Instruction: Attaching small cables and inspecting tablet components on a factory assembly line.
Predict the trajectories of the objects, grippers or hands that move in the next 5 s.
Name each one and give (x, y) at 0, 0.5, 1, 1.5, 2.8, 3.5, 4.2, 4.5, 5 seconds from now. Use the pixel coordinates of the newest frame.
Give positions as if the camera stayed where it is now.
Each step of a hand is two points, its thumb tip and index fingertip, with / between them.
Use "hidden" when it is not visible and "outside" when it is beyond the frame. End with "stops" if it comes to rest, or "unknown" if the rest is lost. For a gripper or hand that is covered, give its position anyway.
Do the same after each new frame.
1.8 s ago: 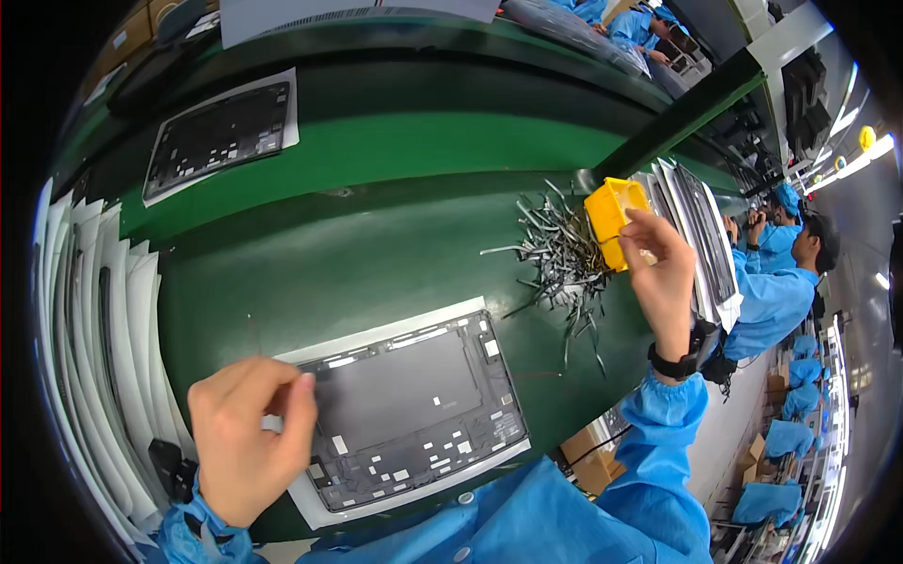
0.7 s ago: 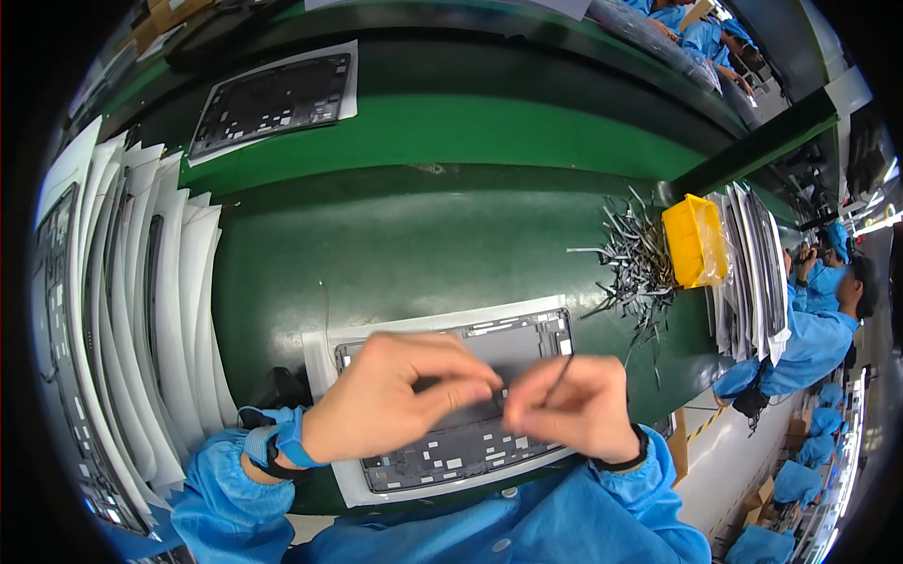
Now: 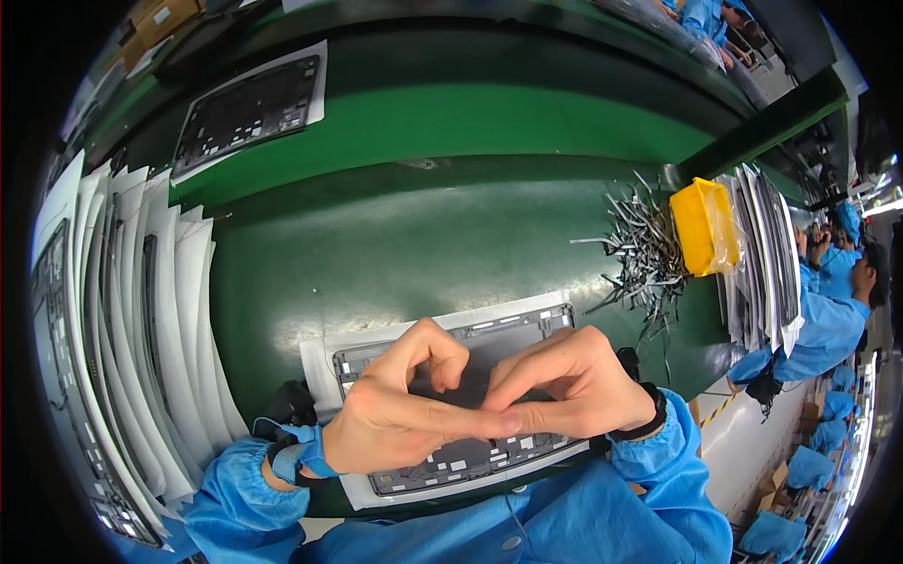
dark gray tablet housing: (466, 395) (466, 395) (466, 395) (466, 395) (466, 395) (466, 395) (450, 384) (430, 336) (371, 117)
white foam sheet: (451, 319) (451, 319) (451, 319) (451, 319) (451, 319) (451, 319) (439, 307) (442, 255) (362, 172)
thin black flex cable: (493, 386) (455, 382) (444, 373) (446, 379) (438, 387) (442, 382) (430, 360) stops
left hand: (481, 438)/(505, 427) (435, 336)/(442, 326) (436, 331)/(437, 326) (446, 334)/(436, 331) (440, 339)/(442, 331) (446, 333)/(444, 330) (358, 419)/(352, 435) (315, 308)/(312, 295) (292, 114)/(299, 113)
right hand: (501, 426)/(485, 412) (480, 347)/(484, 341) (476, 331)/(494, 339) (488, 324)/(485, 316) (480, 327)/(488, 326) (485, 325)/(490, 324) (577, 373)/(579, 367) (549, 367)/(554, 362) (594, 387)/(598, 384)

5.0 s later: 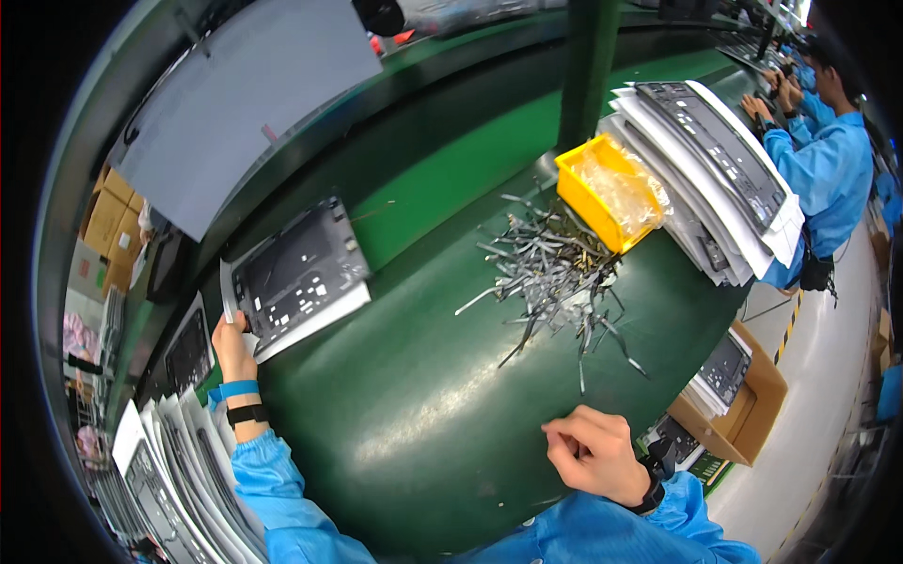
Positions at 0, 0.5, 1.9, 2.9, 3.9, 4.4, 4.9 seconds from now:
dark gray tablet housing: (296, 275) (241, 302) stops
white foam sheet: (313, 323) (253, 334) stops
dark gray tablet housing: (713, 148) (713, 148) (713, 148) (544, 272) (380, 471) stops
white foam sheet: (780, 233) (780, 233) (780, 233) (674, 230) (335, 415) stops
thin black flex cable: hidden hidden (675, 339) hidden (379, 532) hidden hidden
left hand: (238, 313)/(242, 309) (385, 312)/(378, 337) (698, 196)/(680, 225) (367, 240)/(383, 232) outside outside outside
right hand: (554, 434)/(554, 432) (587, 440)/(600, 446) (685, 328)/(681, 314) (699, 346)/(693, 327) (407, 532)/(385, 525) (400, 556)/(376, 547) (406, 558)/(380, 551)

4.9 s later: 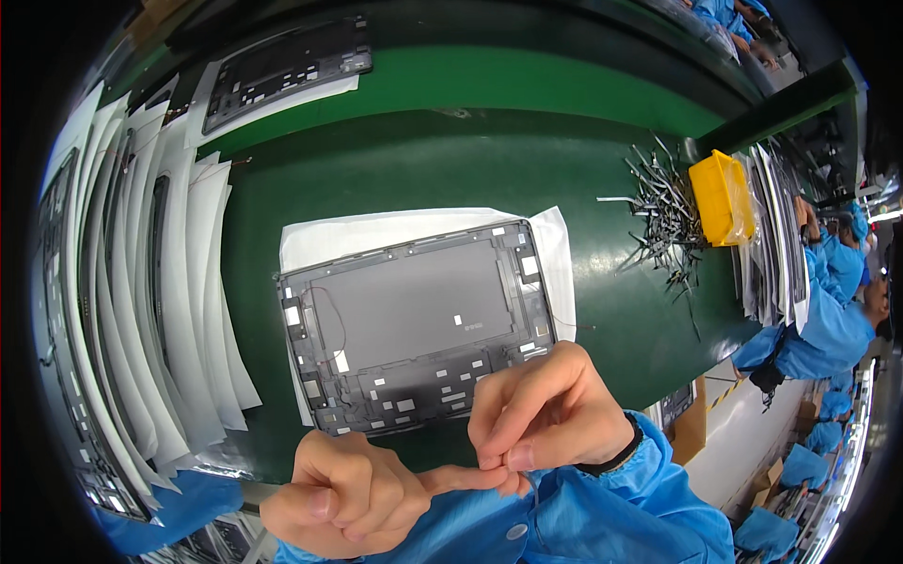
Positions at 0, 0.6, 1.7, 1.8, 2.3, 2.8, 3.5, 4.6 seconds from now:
dark gray tablet housing: (415, 327) (415, 327) (415, 327) (415, 327) (415, 327) (420, 331) (439, 359) (439, 359)
white foam sheet: (406, 227) (406, 227) (406, 227) (406, 227) (406, 227) (390, 226) (423, 253) (423, 253)
thin black flex cable: hidden (539, 487) (531, 492) (527, 502) (486, 480) (437, 285) (426, 323) (429, 333)
left hand: (302, 487)/(332, 521) (282, 411)/(323, 486) (348, 468)/(368, 511) (441, 486)/(416, 506) (448, 435)/(451, 414) (387, 278)/(387, 252) (392, 285)/(398, 276) (406, 293)/(396, 286)
right hand: (511, 460)/(484, 445) (515, 463)/(512, 454) (513, 458)/(507, 442) (509, 464)/(499, 447) (478, 427)/(463, 413) (450, 245)/(436, 229) (449, 287)/(448, 275) (448, 283)/(461, 277)

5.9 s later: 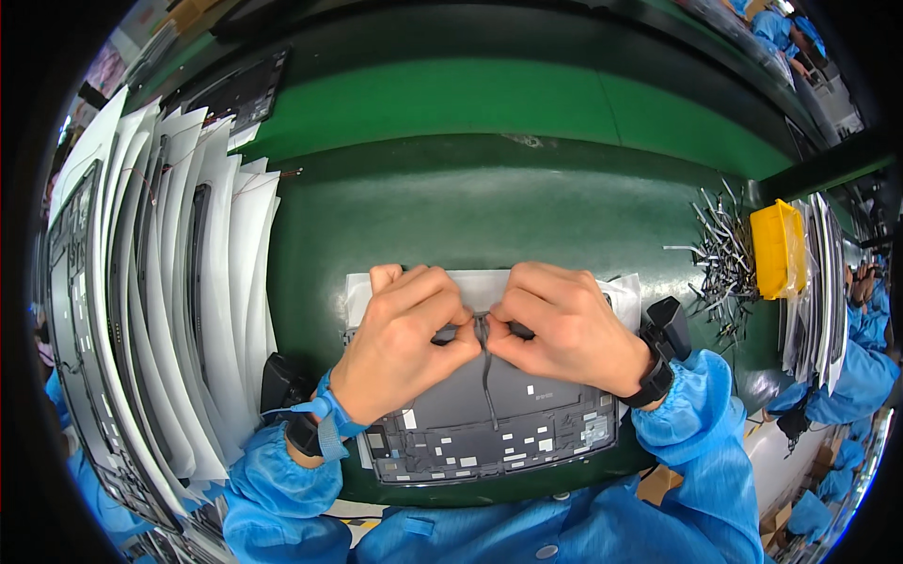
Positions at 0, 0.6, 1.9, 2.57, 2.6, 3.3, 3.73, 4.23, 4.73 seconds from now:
dark gray tablet housing: (487, 398) (487, 398) (518, 369) (482, 59) (469, 52) (415, 62) (413, 63) (316, 53) (316, 53)
white foam sheet: (480, 288) (480, 288) (505, 289) (575, 132) (562, 111) (482, 95) (479, 96) (346, 86) (346, 86)
dark gray tablet housing: (828, 286) (828, 286) (828, 286) (828, 286) (828, 286) (837, 288) (832, 279) (843, 278) (826, 327)
white foam sheet: hidden hidden (826, 367) (826, 367) (826, 367) (832, 368) (819, 357) (841, 352) (765, 347)
thin black flex cable: (487, 375) (474, 373) (520, 367) hidden hidden hidden hidden hidden hidden
left hand: (463, 326)/(451, 328) (456, 327)/(453, 329) (374, 424)/(380, 400) (349, 41)/(357, 45) (347, 35)/(354, 40) (317, 46)/(319, 56) (315, 51)/(318, 56) (271, 16)/(274, 12) unknown
right hand: (503, 325)/(515, 320) (505, 325)/(517, 325) (632, 409)/(625, 396) (748, 396)/(738, 402) (765, 394)/(757, 397) (834, 360)/(825, 361) (838, 337)/(829, 343) (837, 303)/(839, 304) (830, 439)/(838, 383)

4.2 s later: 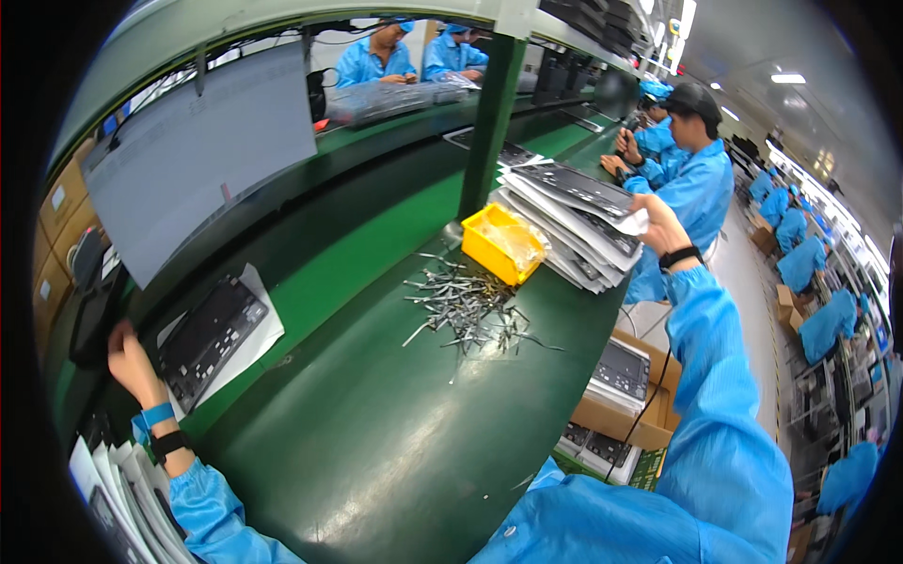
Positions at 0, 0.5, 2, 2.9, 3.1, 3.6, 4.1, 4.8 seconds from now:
dark gray tablet housing: (576, 190) (536, 264) (342, 483) (342, 483) (342, 483) (420, 451) (432, 446) (410, 484)
white foam sheet: (631, 223) (519, 321) (322, 419) (322, 419) (322, 419) (366, 392) (365, 407) (370, 411)
thin black flex cable: hidden hidden hidden (491, 352) (498, 347) (517, 290) (459, 396) (421, 449)
right hand: (598, 204)/(601, 202) (658, 282)/(626, 251) (514, 337)/(511, 337) (501, 351)/(493, 341) (506, 343)/(501, 336) (532, 280)/(526, 281) (426, 359)/(427, 361) (400, 417)/(391, 418)

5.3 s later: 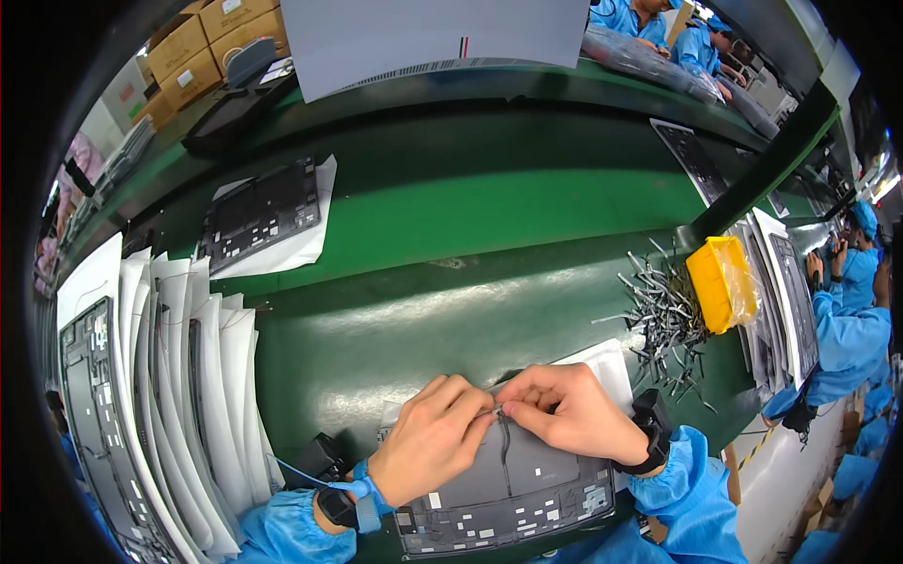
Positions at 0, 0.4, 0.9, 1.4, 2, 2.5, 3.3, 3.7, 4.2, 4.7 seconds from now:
dark gray tablet housing: (501, 482) (501, 482) (501, 482) (501, 482) (501, 482) (501, 482) (509, 454) (431, 217) (473, 178) (473, 178)
white foam sheet: (600, 360) (600, 360) (600, 360) (600, 360) (600, 360) (600, 360) (535, 377) (518, 211) (513, 180) (513, 180)
thin black flex cable: hidden hidden hidden hidden hidden hidden hidden (693, 388) (679, 369) (694, 373)
left hand: (486, 422)/(487, 409) (483, 423)/(483, 409) (471, 414)/(480, 404) (481, 417)/(483, 412) (479, 420)/(478, 419) (450, 421)/(451, 406) (400, 469)/(397, 438) (319, 192)/(327, 187) (319, 142)/(317, 131) (607, 182)/(599, 191)
right hand: (511, 409)/(502, 401) (506, 414)/(501, 401) (519, 420)/(523, 417) (517, 419)/(522, 414) (518, 415)/(524, 412) (535, 424)/(533, 416) (625, 436)/(632, 421) (665, 425)/(669, 416) (677, 390)/(685, 373) (700, 382)/(708, 365)

